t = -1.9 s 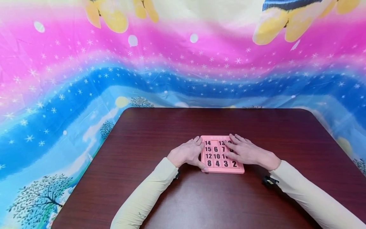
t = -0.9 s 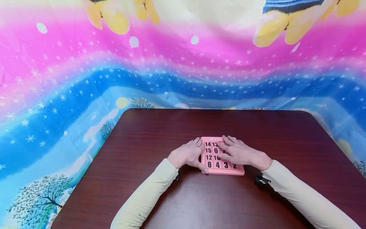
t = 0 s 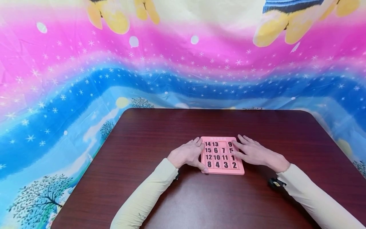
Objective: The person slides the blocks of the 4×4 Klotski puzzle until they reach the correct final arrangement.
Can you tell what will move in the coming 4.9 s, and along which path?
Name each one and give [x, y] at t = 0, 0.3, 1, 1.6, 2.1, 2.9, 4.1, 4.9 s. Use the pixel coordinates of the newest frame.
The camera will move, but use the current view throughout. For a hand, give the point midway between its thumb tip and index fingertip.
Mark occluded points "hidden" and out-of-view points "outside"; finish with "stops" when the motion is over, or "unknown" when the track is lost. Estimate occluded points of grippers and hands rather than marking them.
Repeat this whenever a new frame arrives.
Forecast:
pink number 9 tile: [230, 144] [230, 144] [230, 144] [224, 144] stops
right hand: [235, 148] [235, 149] [235, 148] [230, 148] [229, 148] [235, 155] [235, 158] [234, 154]

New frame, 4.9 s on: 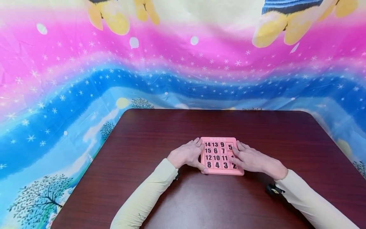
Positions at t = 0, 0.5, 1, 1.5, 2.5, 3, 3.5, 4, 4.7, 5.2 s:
pink number 2 tile: [234, 166] [234, 166] [234, 166] [234, 166] [234, 166] [234, 166] [234, 166] [234, 166] [234, 165] [232, 159]
right hand: [234, 154] [233, 151] [234, 153] [237, 163] [236, 165] [234, 160] [236, 164] [237, 172] [237, 173] [237, 166]

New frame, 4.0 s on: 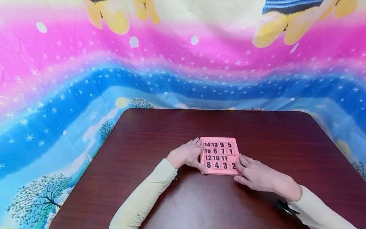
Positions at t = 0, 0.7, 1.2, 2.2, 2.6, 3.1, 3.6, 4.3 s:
pink number 2 tile: [234, 166] [234, 165] [232, 159] stops
pink number 3 tile: [225, 166] [225, 166] [225, 166] [225, 165] [225, 165] [226, 166] [232, 166] [233, 165]
right hand: [237, 172] [236, 173] [236, 166] [229, 177] [227, 179] [228, 178] [234, 177] [233, 175]

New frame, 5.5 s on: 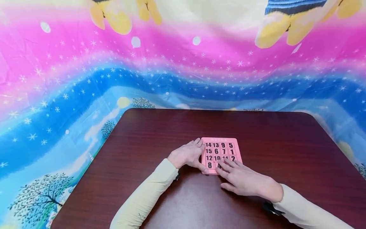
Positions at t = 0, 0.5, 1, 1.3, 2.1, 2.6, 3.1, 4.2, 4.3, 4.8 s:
pink number 4 tile: [219, 166] [225, 166] [227, 166] hidden hidden hidden hidden hidden hidden hidden
pink number 8 tile: [210, 165] [210, 165] [210, 165] [210, 165] [210, 164] [213, 165] [218, 166] stops
right hand: [221, 178] [227, 178] [229, 178] [226, 175] [215, 176] [218, 176] [224, 175] [216, 166] stops

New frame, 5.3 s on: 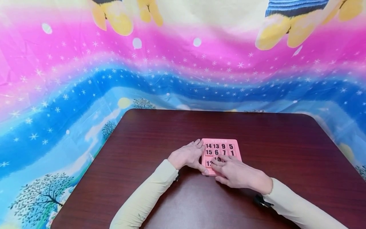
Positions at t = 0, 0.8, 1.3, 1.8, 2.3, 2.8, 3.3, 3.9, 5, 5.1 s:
right hand: [215, 173] [216, 177] [216, 166] [214, 160] [213, 161] [214, 165] [214, 169] [215, 160] [212, 154] [212, 155]

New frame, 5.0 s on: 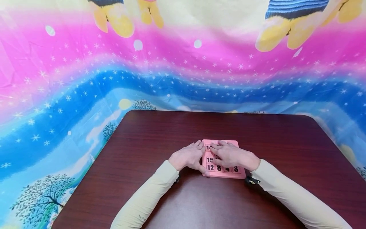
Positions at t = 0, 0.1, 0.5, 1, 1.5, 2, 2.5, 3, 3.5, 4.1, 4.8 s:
pink number 13 tile: [217, 147] [217, 147] [217, 147] [217, 147] [217, 147] [216, 147] [212, 147] stops
right hand: [213, 155] [213, 156] [213, 160] [215, 161] [222, 155] [220, 156] [216, 156] [213, 155] [223, 152] [228, 154] [225, 154]

